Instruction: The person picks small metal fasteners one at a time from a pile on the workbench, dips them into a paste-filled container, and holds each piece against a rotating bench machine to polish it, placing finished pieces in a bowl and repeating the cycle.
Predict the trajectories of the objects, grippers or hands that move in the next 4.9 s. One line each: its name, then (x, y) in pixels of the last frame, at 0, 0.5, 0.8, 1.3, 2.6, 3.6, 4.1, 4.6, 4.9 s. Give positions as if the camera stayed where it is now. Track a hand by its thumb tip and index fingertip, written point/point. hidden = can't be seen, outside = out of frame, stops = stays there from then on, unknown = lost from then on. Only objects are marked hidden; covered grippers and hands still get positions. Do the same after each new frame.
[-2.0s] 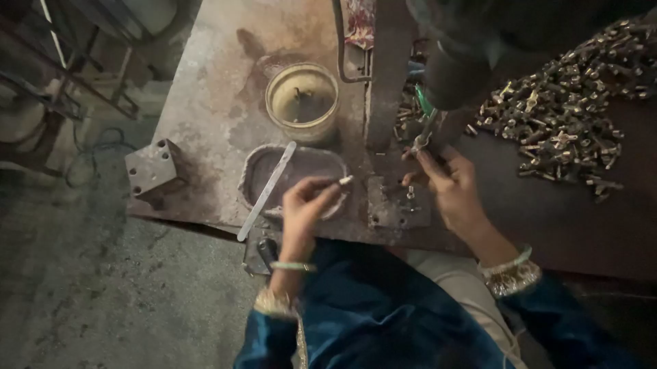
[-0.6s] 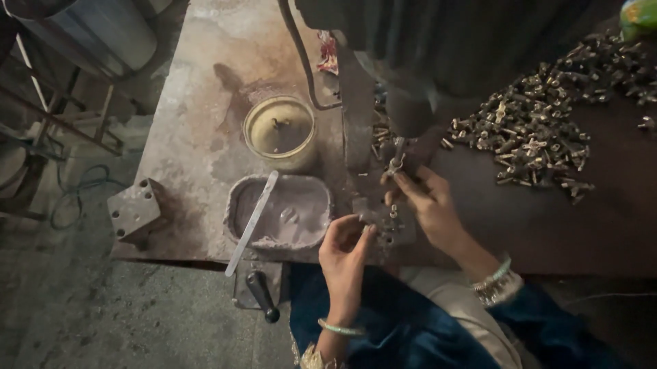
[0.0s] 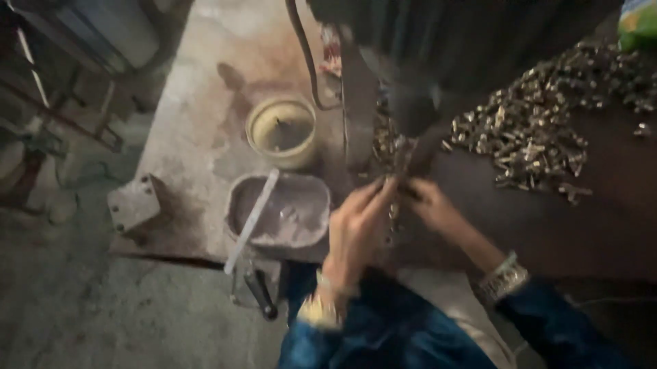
dark holder block: (407, 190) (401, 211) (404, 205) (406, 167) (401, 165) (404, 168) (408, 170) (409, 178) (412, 199)
brass valve body: (393, 181) (358, 181) hidden hidden hidden hidden hidden hidden hidden
brass valve body: (392, 223) (388, 216) (386, 211) (396, 158) (396, 157) (394, 161) (398, 160) (403, 164) (397, 193)
left hand: (383, 205)/(392, 177) (345, 191)/(343, 176) (374, 212)/(370, 193) (388, 175)/(370, 158) (384, 239)/(381, 204) (380, 223)/(380, 205) (373, 230)/(364, 211) (386, 183)/(379, 153) (374, 217)/(376, 197)
right hand: (401, 198)/(396, 182) (427, 234)/(418, 211) (415, 222)/(417, 201) (400, 177)/(393, 172) (383, 173)/(385, 169) (396, 177)/(390, 171) (401, 173)/(391, 165) (405, 184)/(398, 176) (406, 207)/(400, 195)

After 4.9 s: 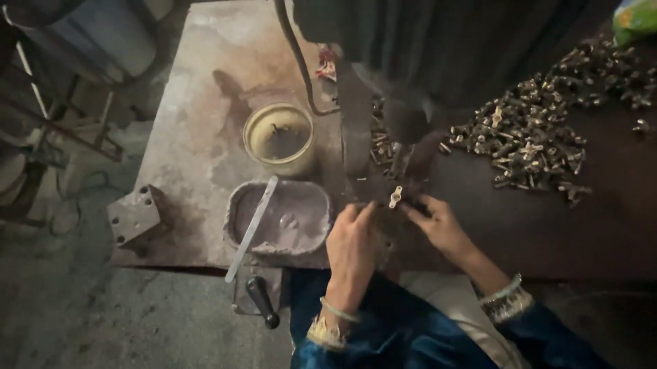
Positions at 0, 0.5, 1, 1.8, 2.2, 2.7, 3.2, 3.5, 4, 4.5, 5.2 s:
dark holder block: (411, 202) (580, 165) (552, 136) (608, 191) (528, 187) (511, 204) (484, 234) (490, 229) (441, 260) (461, 265) (431, 257)
brass valve body: hidden hidden hidden hidden hidden hidden (433, 250) (440, 254) (450, 260) (466, 264) (428, 248)
left hand: (372, 222)/(374, 201) (269, 138)/(239, 109) (435, 255)/(437, 229) (479, 238)/(440, 192) (483, 232)/(443, 178) (488, 233)/(450, 181) (426, 255)/(429, 245) (413, 236)/(420, 212) (418, 237)/(423, 222) (343, 209)/(344, 202) (309, 221)/(312, 212)
right hand: (405, 210)/(399, 198) (530, 158)/(561, 160) (521, 148)/(557, 133) (588, 190)/(605, 186) (513, 193)/(529, 185) (489, 207)/(503, 197) (457, 259)/(459, 235) (480, 243)/(482, 228) (453, 261)/(444, 258) (476, 249)/(463, 256) (437, 252)/(428, 250)

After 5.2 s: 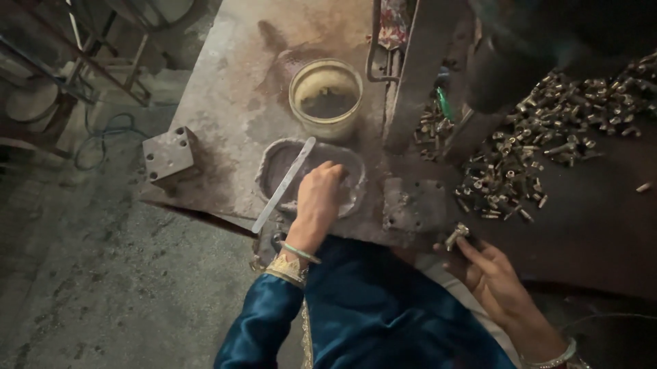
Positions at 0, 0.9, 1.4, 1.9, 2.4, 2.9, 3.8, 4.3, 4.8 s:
dark holder block: (459, 246) (424, 189) (451, 156) (448, 156) (457, 145) (455, 145) (452, 155) (458, 155) (454, 161)
brass valve body: (457, 236) (408, 184) (439, 148) (430, 150) (434, 152) (432, 151) (437, 146) (446, 149) (441, 152)
brass valve body: hidden hidden hidden hidden (466, 226) (441, 211) (420, 213) stops
small brass pin: hidden hidden hidden hidden hidden hidden hidden (349, 181) (403, 228)
left hand: (340, 191)/(344, 181) (393, 191)/(405, 178) (417, 169)/(412, 136) (436, 180)/(441, 176) (461, 227)/(468, 213) (434, 235)/(447, 212) (353, 191)/(354, 183) (345, 185)/(346, 176) (400, 239)/(397, 229)
right hand: (467, 241)/(456, 239) (411, 203)/(413, 190) (441, 164)/(435, 151) (440, 161)/(436, 150) (452, 160)/(436, 150) (446, 163)/(432, 151) (433, 173)/(428, 173) (449, 166)/(439, 155) (449, 162)/(439, 153)

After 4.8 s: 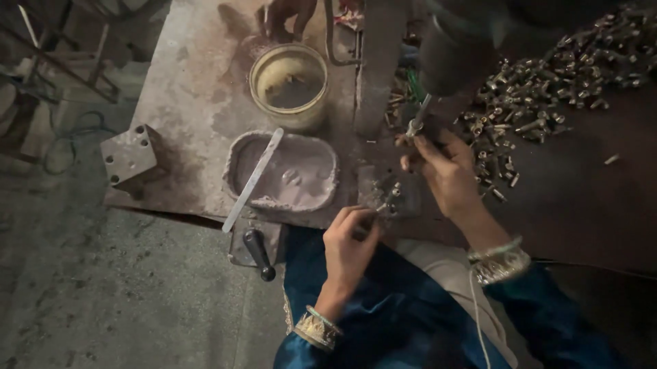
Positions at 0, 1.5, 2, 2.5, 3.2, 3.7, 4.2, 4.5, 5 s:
dark holder block: (425, 136) (418, 140) (413, 162) (400, 186) (422, 139) (408, 137) (421, 115) (406, 135) (419, 129)
brass valve body: (414, 128) (404, 132) (399, 162) (335, 109) (340, 122) stops
brass valve body: (392, 196) (392, 196) (392, 196) (402, 171) (420, 126) (403, 128) (416, 118) (400, 137) (414, 128)
brass valve body: hidden hidden hidden hidden hidden hidden (452, 208) (420, 203) (393, 194)
left hand: (377, 221)/(373, 211) (374, 185)/(361, 158) (380, 176)/(387, 154) (330, 108)/(330, 95) (400, 145)/(396, 124) (452, 189)/(463, 170) (433, 211)/(439, 202) (410, 226)/(427, 200) (437, 199)/(438, 188)
right hand: (420, 138)/(410, 130) (413, 143)/(403, 134) (414, 177)/(409, 166) (414, 207)/(403, 190) (417, 146)/(411, 133) (396, 148)/(392, 135) (414, 134)/(391, 123) (412, 145)/(396, 132) (411, 145)/(394, 134)

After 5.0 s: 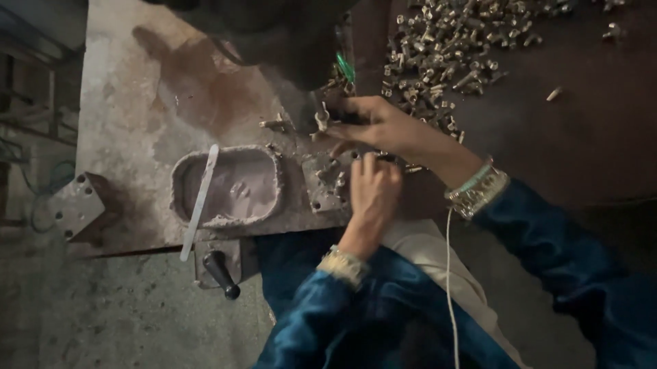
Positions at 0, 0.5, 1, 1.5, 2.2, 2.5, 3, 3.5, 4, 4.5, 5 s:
dark holder block: (337, 117) (343, 117) (343, 115) (344, 118) (338, 115) (337, 117) (334, 118) (336, 119) (347, 120) (354, 171) (369, 183)
brass valve body: (321, 120) (324, 116) (321, 117) (322, 117) (318, 116) (320, 115) (319, 115) (324, 113) (333, 109) (332, 163) hidden
small brass pin: hidden hidden hidden (296, 189) (318, 174) hidden hidden hidden hidden hidden hidden
left hand: (389, 176)/(387, 165) (252, 183)/(255, 172) (265, 184)/(266, 177) (291, 201)/(289, 194) (328, 193)/(318, 182) (324, 174)/(326, 155) (319, 194)/(310, 178) (323, 192)/(310, 173) (312, 158)/(306, 138) (323, 164)/(319, 147) (268, 121)/(269, 114)
right hand: (331, 135)/(315, 127) (338, 126)/(330, 119) (337, 125)/(325, 117) (339, 124)/(331, 118) (334, 125)/(324, 120) (332, 125)/(324, 119) (330, 127)/(320, 124) (331, 128)/(319, 122) (344, 130)/(329, 120) (351, 187)/(345, 166) (363, 206)/(365, 195)

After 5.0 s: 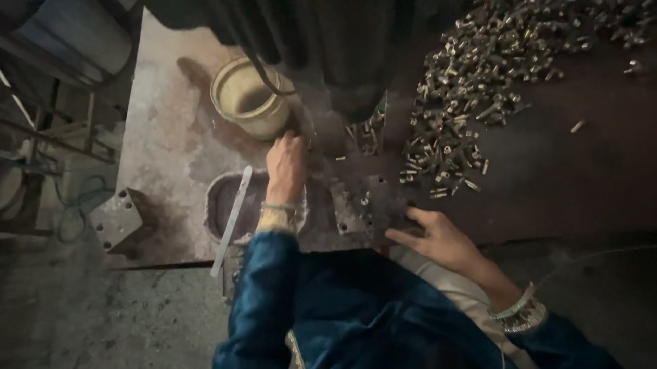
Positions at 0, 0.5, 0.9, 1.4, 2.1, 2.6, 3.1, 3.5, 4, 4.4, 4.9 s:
yellow plastic tub: (251, 98) (268, 100) (255, 111) (264, 133) stops
dark holder block: (395, 214) (403, 211) (370, 193) (381, 180) (376, 152) (373, 148) (368, 150) (378, 158) (374, 162) (373, 162) (376, 155)
brass valve body: (365, 206) (365, 206) (362, 195) (358, 182) (360, 146) (354, 147) (351, 145) (366, 150) (370, 155) (371, 154) (369, 148)
brass valve body: hidden hidden hidden hidden hidden (400, 210) (369, 214) stops
small brass pin: hidden hidden hidden hidden hidden hidden hidden hidden hidden (297, 203) (354, 235)
left hand: (300, 151)/(301, 144) (258, 92)/(250, 76) (259, 133)/(260, 116) (351, 191)/(341, 175) (425, 226)/(425, 213) (409, 217)/(410, 194) (443, 209)/(444, 197) (424, 258)/(433, 245) (305, 211)/(297, 208) (292, 211)/(291, 202) (358, 245)/(352, 237)
right hand: (390, 236)/(391, 225) (397, 227)/(395, 218) (383, 210)/(375, 197) (371, 197)/(374, 176) (360, 162)/(356, 158) (365, 154)/(357, 146) (359, 162)/(353, 152) (368, 165)/(356, 158) (369, 165)/(359, 158) (368, 167)/(360, 159) (369, 161)/(361, 153)

